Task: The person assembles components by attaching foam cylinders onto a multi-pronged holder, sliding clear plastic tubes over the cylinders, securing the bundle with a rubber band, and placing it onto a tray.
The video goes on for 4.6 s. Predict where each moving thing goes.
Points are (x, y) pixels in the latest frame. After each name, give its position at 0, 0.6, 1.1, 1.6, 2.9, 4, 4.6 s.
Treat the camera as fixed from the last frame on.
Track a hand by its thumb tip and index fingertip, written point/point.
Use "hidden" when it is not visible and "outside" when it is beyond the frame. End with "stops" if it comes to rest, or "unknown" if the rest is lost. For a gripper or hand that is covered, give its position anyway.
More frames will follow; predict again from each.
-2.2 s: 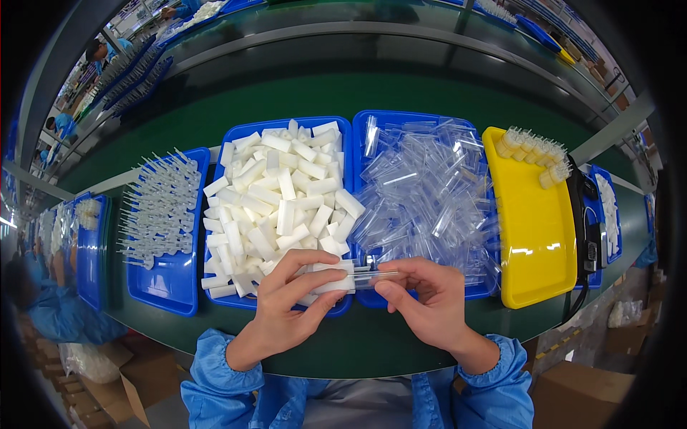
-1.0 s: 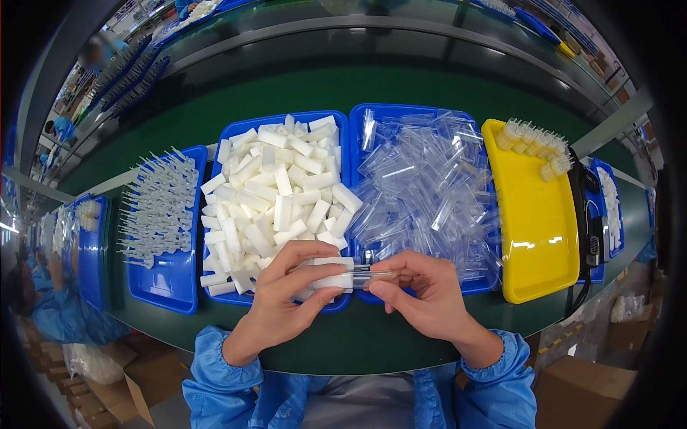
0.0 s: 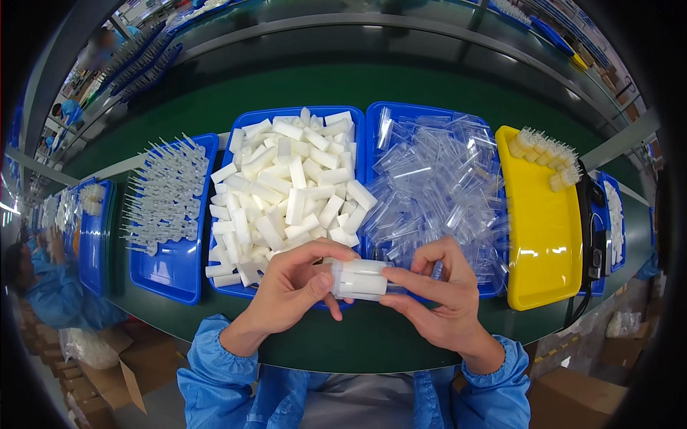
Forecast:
pronged holder with white foam cylinders: (360, 279) (335, 249) (328, 248) (336, 253) (342, 266) stops
clear plastic tube: hidden hidden hidden (400, 290) (391, 271) (390, 274) (387, 278)
left hand: (331, 275)/(353, 256) (317, 256)/(325, 226) (320, 255)/(323, 217) (335, 272)/(335, 232) (347, 285)/(349, 255) (349, 288)/(353, 260) (349, 287)/(355, 262)
right hand: (387, 302)/(385, 272) (427, 272)/(433, 249) (403, 280)/(400, 264) (403, 291)/(404, 263) (399, 280)/(402, 258) (395, 284)/(401, 260) (393, 287)/(398, 263)

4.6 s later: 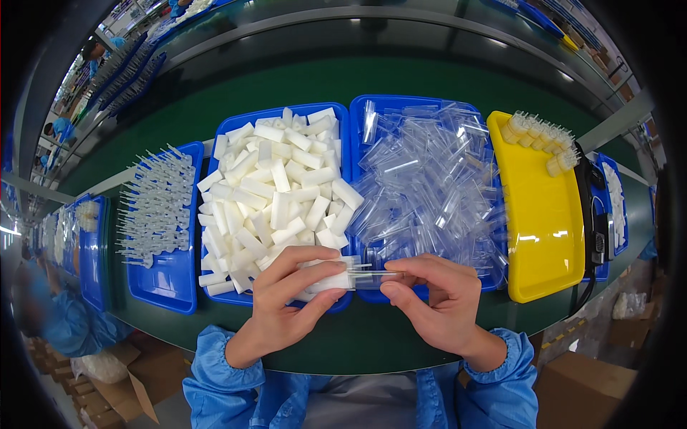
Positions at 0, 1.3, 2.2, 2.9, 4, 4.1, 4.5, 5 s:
pronged holder with white foam cylinders: (330, 275) (329, 274) (334, 269) (351, 284) (350, 272) (353, 273) (354, 272) (316, 249)
clear plastic tube: (376, 279) (374, 277) (383, 271) (356, 289) hidden hidden hidden hidden
left hand: (339, 290)/(342, 265) (339, 288)/(343, 265) (326, 282)/(327, 238) (321, 286)/(346, 262) (348, 295)/(335, 262) (348, 297)/(338, 270) (345, 293)/(344, 278) (316, 267)/(304, 232)
right hand: (383, 288)/(387, 263) (379, 285)/(379, 263) (385, 281)/(382, 261) (373, 308)/(375, 282) (343, 308)/(383, 249) (342, 307)/(381, 248) (353, 301)/(380, 249) (404, 272)/(406, 252)

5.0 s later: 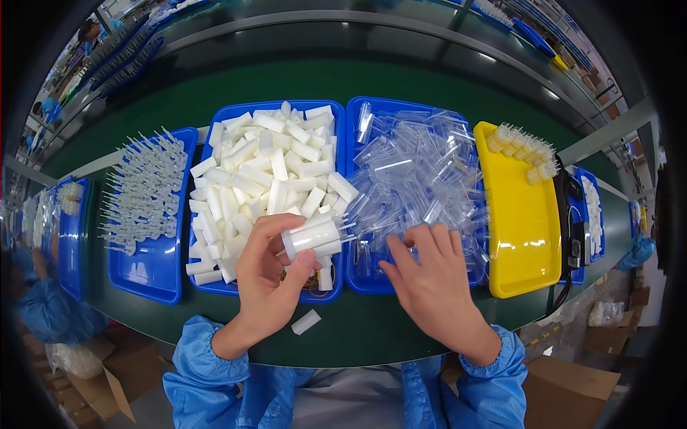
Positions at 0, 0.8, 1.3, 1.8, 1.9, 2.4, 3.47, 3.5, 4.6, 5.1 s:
pronged holder with white foam cylinders: (313, 238) (323, 247) (328, 254) (331, 268) (329, 268) stops
clear plastic tube: hidden (397, 283) (393, 254) (378, 266) (380, 264) (375, 264) (368, 266) (368, 266) (366, 269) (367, 272)
left hand: (312, 256)/(303, 220) (327, 266)/(324, 224) (332, 278)/(330, 237) (340, 287)/(344, 256) (339, 284)/(340, 252) (337, 279)/(337, 250) (333, 278)/(337, 255) (332, 279)/(335, 256) (336, 278)/(334, 259) (336, 280)/(343, 259)
right hand: (394, 265)/(397, 245) (392, 275)/(392, 253) (401, 261)/(397, 240) (386, 274)/(387, 253) (387, 273)/(386, 254) (384, 269)/(378, 251) (375, 273)/(371, 254) (374, 273)/(371, 255) (374, 276)/(370, 257) (373, 279)/(371, 259)

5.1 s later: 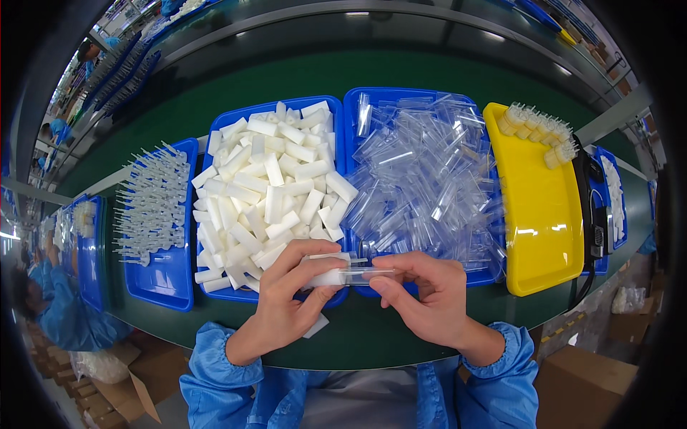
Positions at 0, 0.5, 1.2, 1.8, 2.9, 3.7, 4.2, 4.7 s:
pronged holder with white foam cylinders: (325, 270) (327, 270) (334, 258) (338, 257) (352, 257) (345, 254) (335, 272) (352, 275)
clear plastic tube: (369, 276) (372, 276) (386, 266) (386, 257) (391, 237) (390, 237) (372, 279) (357, 281)
left hand: (338, 284)/(344, 262) (337, 283)/(346, 260) (308, 264)/(324, 230) (308, 263)/(335, 239) (338, 283)/(344, 254) (327, 283)/(337, 244) (291, 270)/(332, 244) (318, 266)/(353, 251)
right hand: (376, 283)/(374, 261) (377, 283)/(376, 261) (392, 270)/(383, 253) (394, 264)/(398, 232) (360, 292)/(405, 221) (381, 274)/(403, 219) (381, 297)/(384, 267) (374, 299)/(372, 270)

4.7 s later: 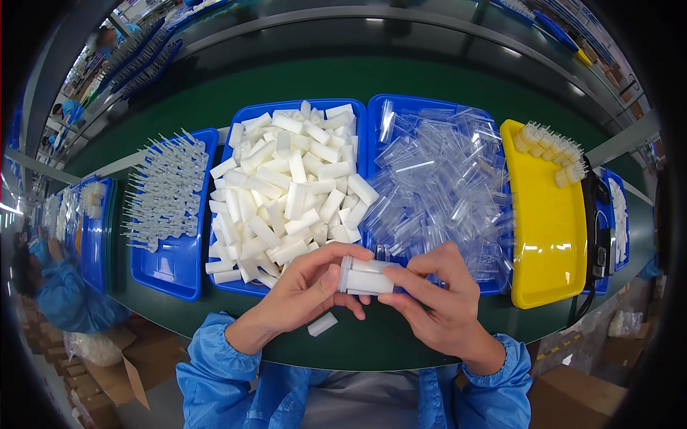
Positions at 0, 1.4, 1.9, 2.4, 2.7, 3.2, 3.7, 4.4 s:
pronged holder with white foam cylinders: (366, 277) (356, 250) (352, 244) (341, 240) (340, 240) (340, 248) (347, 259) (345, 264)
clear plastic tube: hidden hidden hidden hidden hidden (408, 272) (412, 250) (392, 268)
left hand: (335, 265)/(368, 254) (335, 256)/(349, 233) (327, 251)/(342, 229) (320, 250)/(335, 216) (336, 263)/(335, 217) (342, 272)/(339, 229) (347, 278)/(349, 243) (351, 284)/(355, 252)
right hand: (386, 301)/(388, 272) (356, 282)/(394, 234) (375, 281)/(383, 252) (456, 248)/(458, 233) (420, 276)/(428, 262) (409, 278)/(409, 257) (419, 265)/(418, 244) (403, 275)/(397, 258)

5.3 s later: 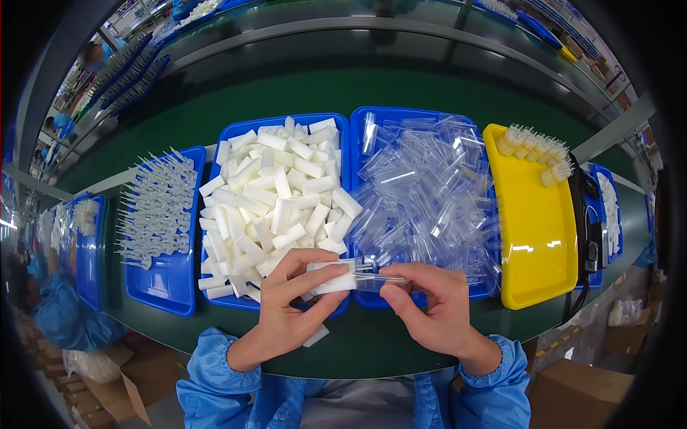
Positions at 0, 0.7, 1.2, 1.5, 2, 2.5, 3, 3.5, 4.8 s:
pronged holder with white foam cylinders: (332, 277) (332, 279) (343, 267) (337, 270) (338, 275) (343, 278) (358, 290) (331, 257) (308, 258)
clear plastic tube: (379, 282) (377, 276) (392, 263) (384, 267) (376, 280) (377, 285) (363, 294) hidden hidden
left hand: (340, 293)/(347, 267) (341, 297)/(348, 272) (314, 278)/(328, 241) (302, 273)/(324, 248) (305, 274)/(328, 252) (314, 273)/(338, 255) (333, 287)/(354, 267) (298, 254)/(320, 234) (296, 265)/(302, 237)
right hand: (385, 290)/(384, 270) (384, 288)/(374, 270) (399, 273)/(400, 249) (393, 283)/(396, 255) (392, 296)/(394, 264) (392, 301)/(393, 276) (384, 306)/(382, 281) (365, 329)/(364, 304) (407, 289)/(418, 282)

